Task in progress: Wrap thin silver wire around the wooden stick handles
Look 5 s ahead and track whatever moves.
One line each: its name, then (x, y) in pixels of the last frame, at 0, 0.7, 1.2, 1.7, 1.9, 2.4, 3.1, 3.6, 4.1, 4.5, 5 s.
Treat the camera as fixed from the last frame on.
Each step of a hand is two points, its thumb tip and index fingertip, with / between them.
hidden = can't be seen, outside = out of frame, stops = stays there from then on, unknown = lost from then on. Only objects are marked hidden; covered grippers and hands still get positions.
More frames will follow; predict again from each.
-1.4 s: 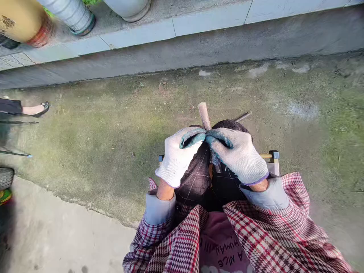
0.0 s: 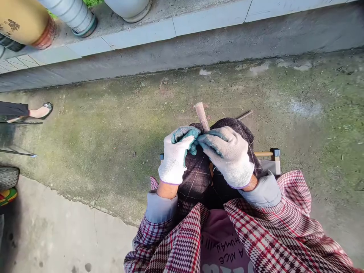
thin silver wire: (203, 137) (206, 140) (205, 138) (204, 136) (202, 136) (203, 139) (206, 141) (201, 143) (209, 142) stops
left hand: (197, 135)/(198, 133) (205, 142)/(202, 139) (205, 139)/(203, 139) (203, 136)/(200, 138) (199, 139)/(197, 138) (200, 142)/(198, 140) (202, 142)/(199, 140) (202, 144)/(201, 144) (209, 149)/(208, 137) (210, 149)/(211, 147) (210, 150)/(208, 145)
right hand: (205, 142)/(200, 142) (207, 139)/(208, 148) (207, 143)/(209, 146) (207, 136)/(203, 133) (206, 139)/(202, 135) (201, 144)/(206, 142) (208, 144)/(208, 146) (212, 143)/(203, 140) (214, 143)/(210, 142) (215, 143)/(214, 145) (213, 142)/(214, 143)

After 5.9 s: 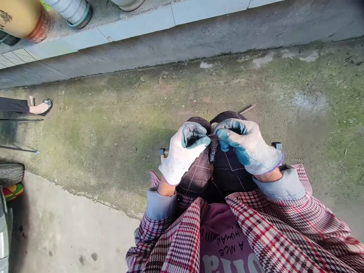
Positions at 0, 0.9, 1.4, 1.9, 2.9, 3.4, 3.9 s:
left hand: (211, 140)/(203, 134) (208, 142)/(207, 139) (208, 142)/(209, 138) (204, 138)/(202, 128) (205, 141)/(204, 141) (207, 140)/(205, 138) (199, 137)/(197, 138)
right hand: (215, 131)/(216, 136) (211, 138)/(214, 140) (211, 130)/(214, 137) (215, 134)/(212, 135) (211, 135)/(208, 136) stops

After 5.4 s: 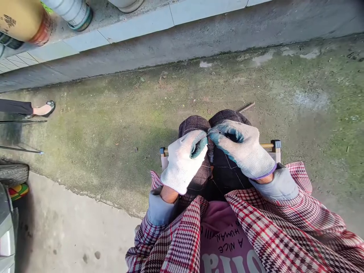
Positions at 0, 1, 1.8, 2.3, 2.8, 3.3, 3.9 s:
left hand: (205, 142)/(207, 137) (205, 142)/(207, 140) (206, 144)/(207, 139) (207, 143)/(208, 136) (208, 144)/(208, 142) (203, 148)/(204, 154) (207, 153)/(211, 153)
right hand: (213, 137)/(209, 137) (212, 136)/(208, 136) (213, 138)/(211, 138) (211, 134)/(211, 136) (212, 139)/(210, 138) (215, 140)/(209, 139) (210, 147)/(212, 137)

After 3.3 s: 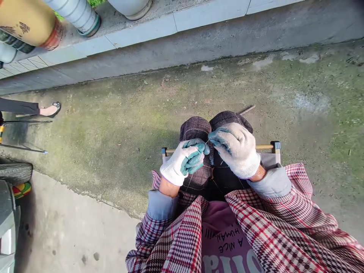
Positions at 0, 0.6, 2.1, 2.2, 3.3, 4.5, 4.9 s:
wooden stick with wire coil: (213, 149) (211, 148) (149, 119) (143, 127) (177, 195) (142, 148) (157, 148)
thin silver wire: (207, 142) (208, 138) (196, 90) (196, 95) (205, 182) (197, 154) (201, 149)
left hand: (203, 147)/(204, 153) (207, 152)/(211, 152) (151, 114)/(164, 119) (144, 118)/(156, 122) (203, 212)/(199, 195) (184, 160)/(182, 150) (192, 156)/(185, 150)
right hand: (215, 139)/(209, 139) (210, 147)/(212, 138) (220, 91)/(219, 96) (226, 92)/(224, 97) (237, 186)/(229, 187) (219, 159)/(214, 160) (183, 167)/(194, 172)

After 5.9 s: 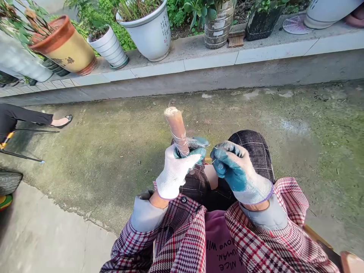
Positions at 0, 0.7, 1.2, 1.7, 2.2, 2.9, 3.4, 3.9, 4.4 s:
wooden stick with wire coil: (181, 142) (189, 145) (208, 155) (195, 157) (195, 157) (193, 156) (197, 150) (215, 164) (212, 170)
thin silver wire: (208, 159) (211, 155) (221, 170) (211, 163) (211, 158) (210, 155) (220, 156) (220, 171) (216, 160)
left hand: (205, 152)/(201, 147) (205, 158)/(203, 154) (208, 162)/(207, 161) (211, 168)/(202, 170) (212, 165)/(204, 169) (207, 160)/(202, 163) (212, 159)/(205, 161) (201, 162)/(206, 152) (200, 163)/(210, 159)
right hand: (214, 151)/(219, 161) (213, 153)/(215, 155) (217, 150)/(225, 163) (216, 151)/(209, 149) (210, 156)/(209, 159) (211, 154)/(209, 156) (212, 152)/(213, 155) (211, 152)/(212, 156) (211, 154)/(214, 161)

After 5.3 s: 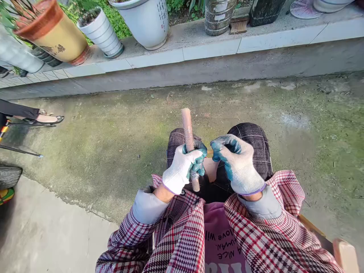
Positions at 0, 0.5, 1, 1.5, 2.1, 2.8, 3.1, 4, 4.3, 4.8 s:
wooden stick with wire coil: (191, 149) (190, 149) (180, 143) (178, 139) (196, 143) (190, 150) (186, 155) (174, 137) (176, 138) (174, 140)
thin silver wire: (209, 149) (207, 149) (202, 141) (184, 159) (204, 142) (197, 149) (194, 147) (191, 142) (189, 141) (186, 143)
left hand: (206, 152)/(199, 154) (204, 151)/(198, 152) (185, 134)/(186, 134) (172, 130)/(173, 126) (184, 133)/(188, 137) (194, 145)/(191, 148) (190, 145)/(184, 147) (187, 146)/(183, 132) (189, 146)/(184, 136) (186, 145)/(181, 141)
right hand: (214, 143)/(215, 146) (213, 143)/(210, 142) (219, 137)/(217, 141) (183, 166)/(185, 170) (204, 141)/(205, 146) (203, 150)/(201, 151) (197, 151)/(196, 156) (199, 151)/(189, 145) (195, 159)/(188, 143) (193, 155)/(184, 156)

